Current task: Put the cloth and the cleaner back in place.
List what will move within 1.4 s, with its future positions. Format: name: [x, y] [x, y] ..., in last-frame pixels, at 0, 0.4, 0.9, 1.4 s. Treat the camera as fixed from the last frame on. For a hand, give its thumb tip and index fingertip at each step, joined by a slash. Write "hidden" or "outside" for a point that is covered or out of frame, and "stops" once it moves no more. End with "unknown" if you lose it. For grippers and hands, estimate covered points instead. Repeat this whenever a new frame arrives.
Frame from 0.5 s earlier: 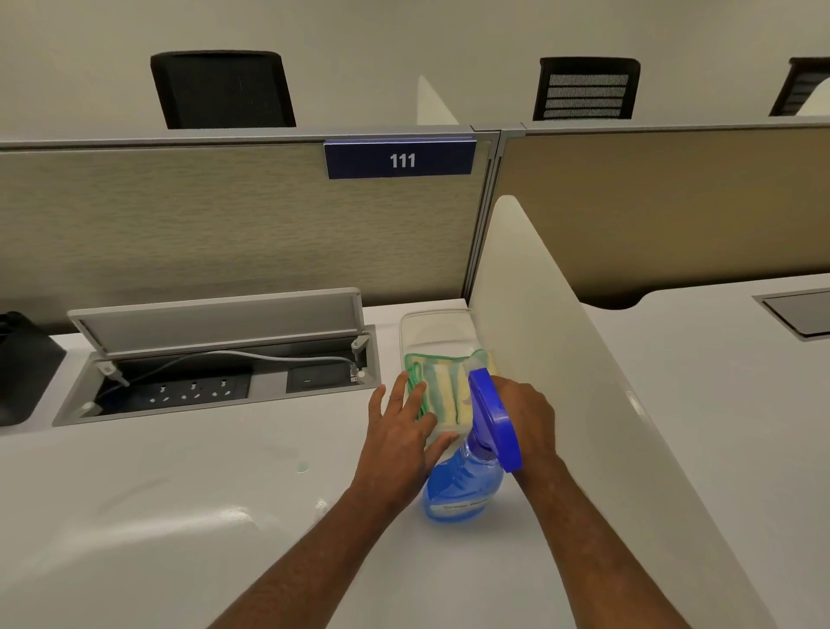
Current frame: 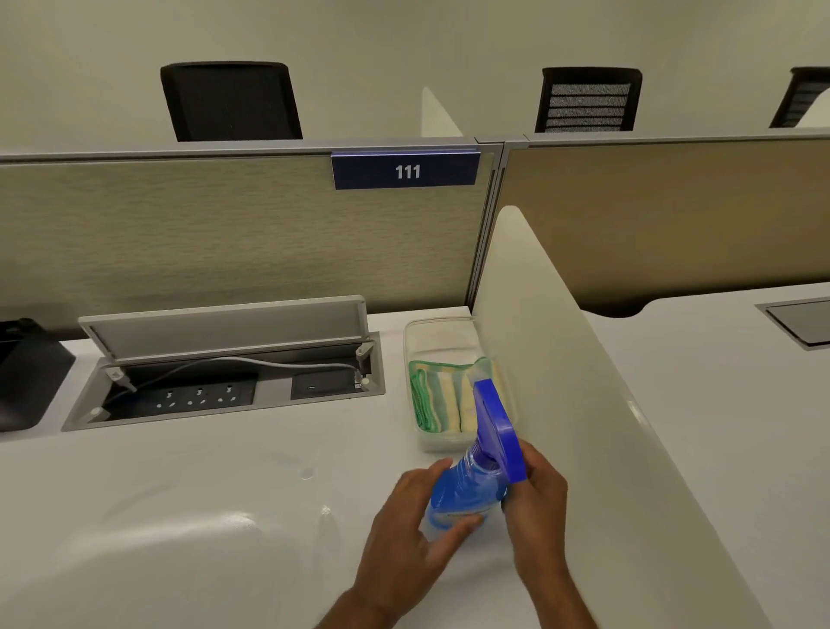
blue spray bottle: [477, 472] [475, 445] [459, 306] [461, 311]
left hand: [478, 525]/[454, 465] [468, 490]/[450, 447] [458, 334]/[450, 303] [452, 332]/[454, 316]
right hand: [500, 457]/[494, 442] [517, 443]/[490, 434] [488, 310]/[474, 295] [476, 320]/[471, 304]

